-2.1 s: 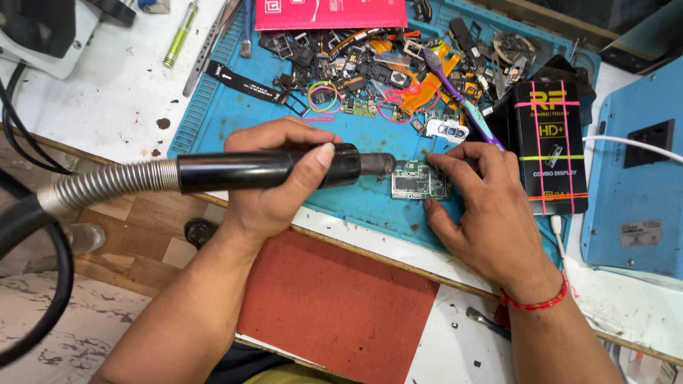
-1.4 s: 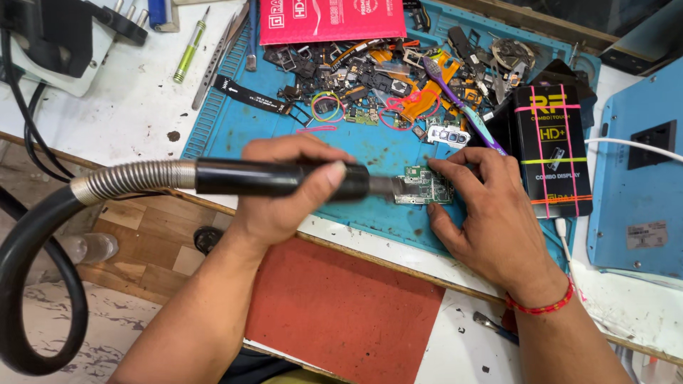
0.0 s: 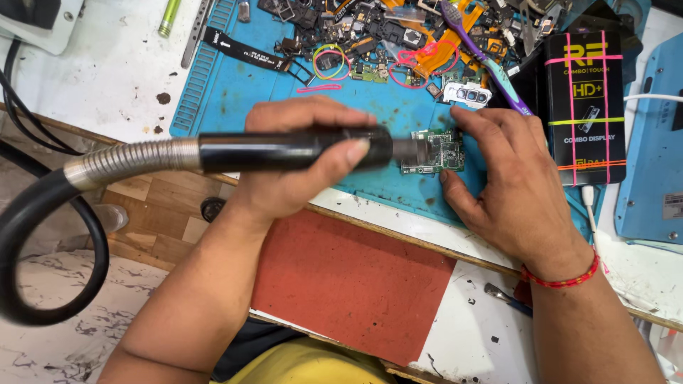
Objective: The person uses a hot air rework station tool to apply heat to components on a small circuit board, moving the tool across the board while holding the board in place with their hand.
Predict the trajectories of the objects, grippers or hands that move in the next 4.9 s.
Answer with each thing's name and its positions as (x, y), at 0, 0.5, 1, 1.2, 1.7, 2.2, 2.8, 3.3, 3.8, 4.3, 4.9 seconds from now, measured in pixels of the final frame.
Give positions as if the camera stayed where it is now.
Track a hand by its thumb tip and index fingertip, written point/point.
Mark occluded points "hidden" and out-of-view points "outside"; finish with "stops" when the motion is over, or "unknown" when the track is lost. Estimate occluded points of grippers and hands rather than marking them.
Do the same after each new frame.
black hot air gun with hose: (297, 150) (290, 145) (297, 151) (278, 144) (270, 149) (279, 155) (290, 160) (289, 152) (284, 160) (284, 158) (281, 152)
left hand: (358, 150)/(358, 128) (352, 146)/(357, 121) (361, 153)/(362, 128) (339, 127)/(342, 116) (331, 134)/(337, 132) (342, 148)/(345, 137) (351, 153)/(353, 137) (357, 144)/(353, 127) (354, 160)/(356, 140) (355, 148)/(353, 136) (351, 136)/(350, 117)
right hand: (446, 177)/(456, 111) (445, 179)/(456, 115) (445, 183)/(448, 133) (449, 181)/(454, 137) (451, 186)/(443, 136) (456, 186)/(443, 136) (452, 187)/(441, 136) (450, 184)/(438, 135) (456, 183)/(442, 140) stops

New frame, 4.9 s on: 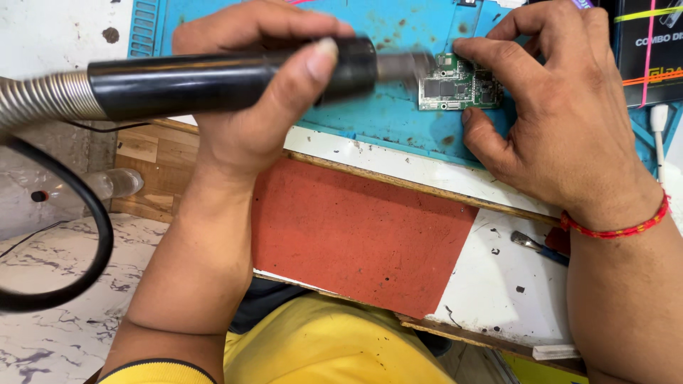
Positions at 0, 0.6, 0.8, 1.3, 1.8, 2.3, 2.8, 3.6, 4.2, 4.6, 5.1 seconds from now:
black hot air gun with hose: (237, 81) (220, 79) (235, 91) (243, 87) (260, 103) (229, 46) outside outside outside outside outside
left hand: (329, 48)/(330, 24) (309, 49)/(316, 39) (320, 61)/(327, 47) (342, 77)/(344, 53) (351, 91)/(352, 51) (356, 28)/(376, 5) outside outside outside outside outside
right hand: (477, 106)/(470, 52) (484, 104)/(471, 46) (483, 106)/(469, 47) (485, 105)/(472, 46) (479, 115)/(479, 31) (475, 112)/(476, 25) (480, 105)/(487, 34) stops

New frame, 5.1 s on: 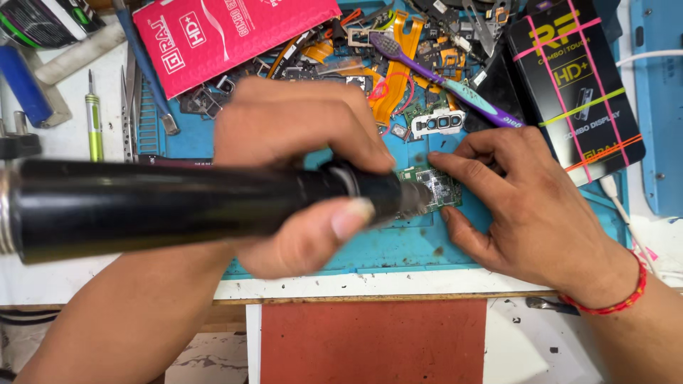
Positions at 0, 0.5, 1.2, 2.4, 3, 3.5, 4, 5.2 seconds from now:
black hot air gun with hose: (224, 203) (236, 200) (239, 197) (230, 199) (248, 206) (238, 172) (245, 187) (256, 199)
left hand: (350, 221)/(359, 179) (353, 222)/(359, 177) (364, 222)/(361, 186) (344, 238)/(353, 194) (364, 259)/(358, 213) (368, 216)/(358, 180) (357, 230)/(364, 190) (367, 233)/(365, 191)

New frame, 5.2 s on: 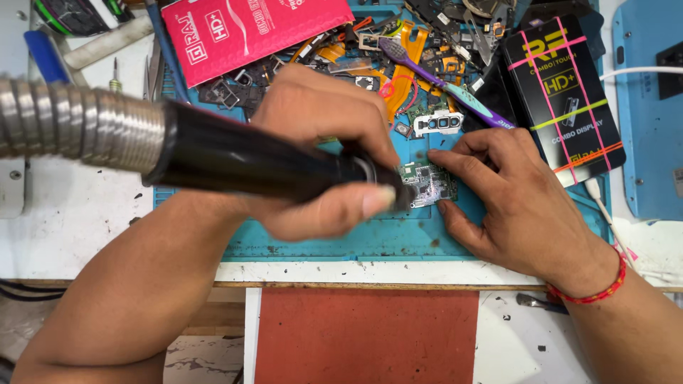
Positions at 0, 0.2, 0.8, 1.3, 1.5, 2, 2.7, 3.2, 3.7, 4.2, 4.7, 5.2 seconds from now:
black hot air gun with hose: (277, 166) (270, 143) (283, 189) (273, 170) (274, 172) (286, 171) (282, 180) (268, 177) (262, 166) (268, 181) (259, 164) (262, 180)
small green circuit board: (425, 186) (424, 187) (436, 187) (435, 188) (432, 185) (439, 184) (441, 180) (434, 180) (430, 182) (433, 182) (431, 185) (425, 189)
left hand: (376, 198)/(374, 168) (375, 185)/(377, 156) (382, 204)/(380, 167) (374, 189)/(379, 157) (374, 184)/(373, 155) (381, 194)/(378, 162) (382, 200)/(379, 169) (374, 204)/(370, 166) (373, 201)/(372, 167) (375, 210)/(370, 171) (374, 190)/(365, 154) (376, 198)/(373, 170)

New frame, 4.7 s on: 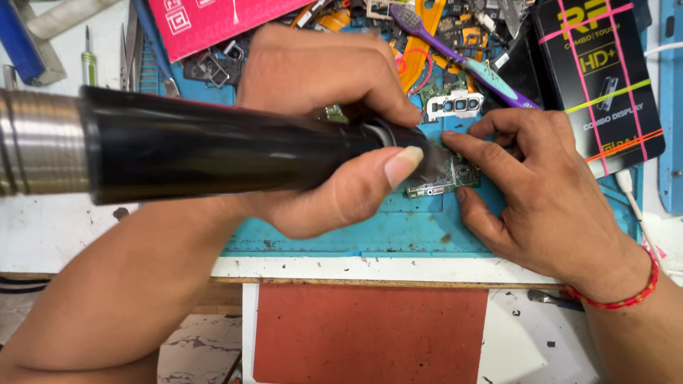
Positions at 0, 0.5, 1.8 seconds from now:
black hot air gun with hose: (258, 149) (261, 168) (300, 196)
left hand: (393, 184)/(383, 140) (395, 194)/(392, 159) (407, 227)/(401, 172)

